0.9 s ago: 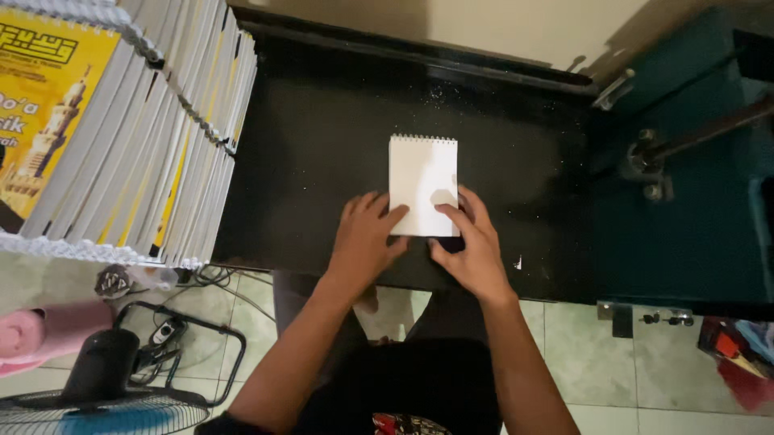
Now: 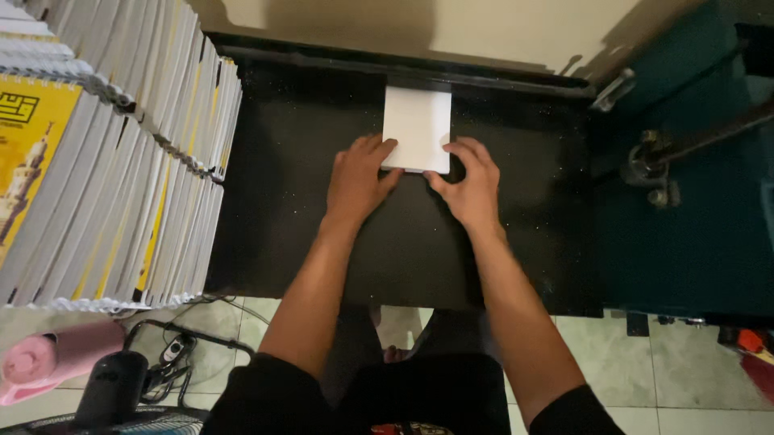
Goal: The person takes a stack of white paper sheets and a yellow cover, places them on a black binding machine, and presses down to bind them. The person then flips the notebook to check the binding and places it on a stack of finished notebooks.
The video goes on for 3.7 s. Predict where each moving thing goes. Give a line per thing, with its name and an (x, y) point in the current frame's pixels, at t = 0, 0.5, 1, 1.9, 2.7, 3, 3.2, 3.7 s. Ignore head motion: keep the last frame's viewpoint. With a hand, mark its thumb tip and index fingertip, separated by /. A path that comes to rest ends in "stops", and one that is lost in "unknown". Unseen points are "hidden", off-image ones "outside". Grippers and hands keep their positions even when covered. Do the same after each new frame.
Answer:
small spiral-bound notebook with yellow cover: (416, 127) (416, 130) (411, 154) (489, 232) (490, 232) (495, 240) (482, 249) (472, 252)
left hand: (399, 177)/(400, 150) (401, 185)/(389, 136) (394, 195)/(389, 159) (440, 304)/(487, 275) (440, 266)/(457, 258) (439, 176)/(461, 157) (482, 127)/(485, 91) (492, 225)/(496, 211)
right hand: (427, 177)/(447, 153) (431, 185)/(457, 159) (424, 210)/(455, 168) (488, 242)/(488, 200) (490, 241)/(479, 206) (499, 256)/(471, 201) (495, 272)/(457, 205) (468, 253)/(446, 217)

